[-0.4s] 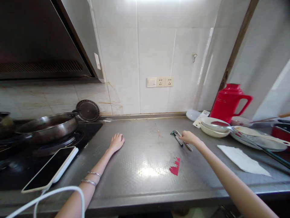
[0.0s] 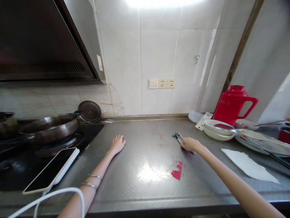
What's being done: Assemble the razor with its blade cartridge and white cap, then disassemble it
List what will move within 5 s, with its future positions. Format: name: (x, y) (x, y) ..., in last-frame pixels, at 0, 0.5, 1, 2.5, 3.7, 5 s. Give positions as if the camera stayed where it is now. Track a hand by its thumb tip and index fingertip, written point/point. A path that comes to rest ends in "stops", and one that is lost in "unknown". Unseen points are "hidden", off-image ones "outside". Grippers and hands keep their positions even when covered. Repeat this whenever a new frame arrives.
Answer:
black and silver razor handle: (179, 141) (177, 139) (160, 134) (143, 143) stops
white toothbrush: (182, 138) (182, 138) (182, 138) (184, 141) (160, 138) (152, 143)
dark razor blade cartridge: (174, 135) (173, 132) (154, 126) (142, 134) stops
left hand: (124, 140)/(124, 138) (125, 140)/(124, 137) (155, 133)/(152, 139) (144, 141)/(142, 142) (139, 140)/(137, 145) (140, 132)/(138, 138)
right hand: (182, 144)/(184, 146) (179, 142)/(181, 145) (160, 139)/(162, 140) (188, 144)/(190, 145) (162, 145)/(164, 149) (198, 144)/(190, 135)

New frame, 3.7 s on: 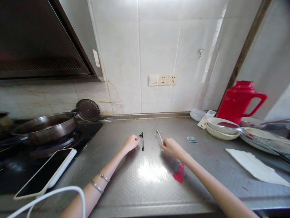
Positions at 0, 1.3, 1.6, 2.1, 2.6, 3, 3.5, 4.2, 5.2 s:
white toothbrush: (161, 139) (151, 143) stops
clear case of green blade cartridges: (192, 140) (194, 140) (193, 140) (178, 136) (162, 142) (157, 139) stops
left hand: (138, 140)/(137, 145) (139, 132)/(138, 137) (142, 132)/(140, 137) (153, 139)/(150, 133) (162, 149)/(158, 139) (158, 144)/(154, 139) (157, 144)/(153, 141) (140, 136)/(141, 133) (132, 137)/(132, 134)
right hand: (163, 145)/(165, 150) (201, 144)/(192, 134) (199, 144)/(191, 134) (183, 140)/(178, 130) (168, 147)/(161, 134) (170, 145)/(165, 130) (172, 147)/(167, 135) (175, 134)/(173, 132) (174, 135)/(172, 133)

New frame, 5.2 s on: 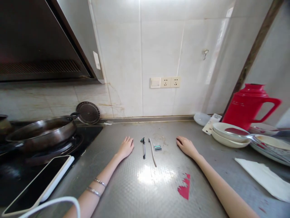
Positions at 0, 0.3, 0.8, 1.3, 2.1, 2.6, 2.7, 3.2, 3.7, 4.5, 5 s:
black and silver razor handle: (144, 150) (144, 150) (144, 150) (144, 148) (144, 140) (150, 138) (151, 139) (155, 144) (152, 145) (154, 143) (154, 143)
dark razor blade cartridge: (142, 139) (142, 139) (142, 139) (142, 139) (144, 131) (149, 129) (151, 129) (151, 133) (149, 136) (152, 135) (151, 135)
left hand: (133, 143)/(133, 140) (133, 143)/(133, 140) (133, 143)/(134, 140) (148, 151)/(143, 153) (144, 144)/(143, 147) (149, 146)/(150, 147) (150, 147)/(150, 148) (141, 129)/(147, 130) (147, 131)/(155, 131) (149, 135)/(151, 136) (150, 136)/(150, 136)
right hand: (177, 141)/(176, 139) (178, 141)/(176, 139) (178, 142)/(176, 139) (178, 142)/(176, 139) (177, 139)/(175, 134) (152, 132)/(148, 136) (151, 133)/(149, 136) (153, 134)/(151, 140) (150, 137)/(151, 145) (153, 137)/(154, 146) (153, 138)/(153, 147)

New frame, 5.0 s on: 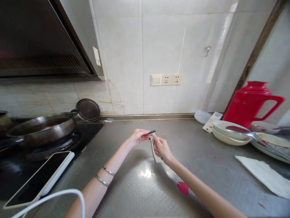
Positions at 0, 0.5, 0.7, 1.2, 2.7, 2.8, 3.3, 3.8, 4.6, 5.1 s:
black and silver razor handle: (154, 139) (160, 144) (161, 144) (162, 140) (144, 132) (143, 132) (144, 133) (144, 136) (144, 140) (145, 140)
white toothbrush: (153, 150) (153, 150) (153, 150) (153, 150) (153, 150) (152, 150) (153, 140) (160, 123) (153, 131) (156, 131)
dark razor blade cartridge: (152, 132) (141, 135) (141, 137) (142, 137) hidden hidden hidden hidden (139, 136) (139, 136)
left hand: (150, 132)/(150, 133) (140, 135)/(142, 135) (139, 136)/(141, 132) (142, 136)/(143, 134) (147, 136)/(148, 136) (147, 136)/(147, 136) (147, 138)/(147, 140) (148, 140)/(147, 138) (145, 142)/(147, 141) (145, 143)/(148, 142)
right hand: (154, 135)/(154, 143) (158, 134)/(156, 142) (159, 134)/(157, 141) (161, 132)/(157, 135) (152, 143)/(155, 145) (151, 147)/(155, 148) (156, 143)/(157, 146) (167, 129)/(161, 125) (158, 132)/(154, 131) (159, 132)/(155, 131)

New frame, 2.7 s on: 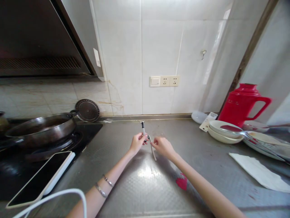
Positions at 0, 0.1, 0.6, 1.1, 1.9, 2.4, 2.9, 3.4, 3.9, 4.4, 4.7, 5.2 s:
black and silver razor handle: (144, 131) (143, 131) (144, 132) (144, 135) (144, 139) stops
white toothbrush: (152, 148) (152, 148) (153, 139) (160, 123) (154, 131) (156, 130) (154, 132) (157, 130) (154, 133) (158, 130) (157, 131) (157, 133)
left hand: (147, 135)/(147, 135) (147, 135)/(147, 136) (147, 137)/(147, 139) (148, 139)/(147, 137) (145, 141)/(147, 140) (145, 142)/(148, 141) stops
right hand: (152, 142)/(154, 144) (151, 146)/(154, 147) (155, 142)/(157, 145) (166, 129)/(161, 124) (157, 131)/(154, 130) (158, 131)/(155, 130) (158, 133)/(154, 131) (159, 132)/(155, 130) (158, 133)/(154, 131) (160, 132)/(156, 130) (159, 134)/(156, 132) (159, 135)/(156, 133)

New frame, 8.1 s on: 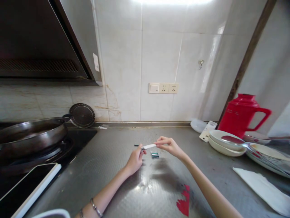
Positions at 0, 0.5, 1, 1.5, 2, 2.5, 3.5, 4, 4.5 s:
black and silver razor handle: (141, 150) (142, 149) (141, 149) (144, 149) (143, 146) (143, 144) (144, 148) stops
white toothbrush: (155, 145) (157, 143) (157, 138) (156, 138) (156, 144) (159, 145) (157, 149) (157, 153) (158, 156)
left hand: (143, 153)/(145, 154) (143, 153)/(145, 153) (144, 152)/(145, 149) (148, 156)/(147, 151) (149, 153)/(146, 148) (150, 148)/(146, 149) (149, 151)/(147, 155) stops
right hand: (158, 146)/(155, 144) (159, 144)/(156, 142) (159, 142)/(155, 138) (157, 141)/(153, 138) (156, 143)/(154, 146) (158, 143)/(156, 147) (157, 151)/(156, 157) (157, 152)/(157, 158) (158, 153)/(157, 160)

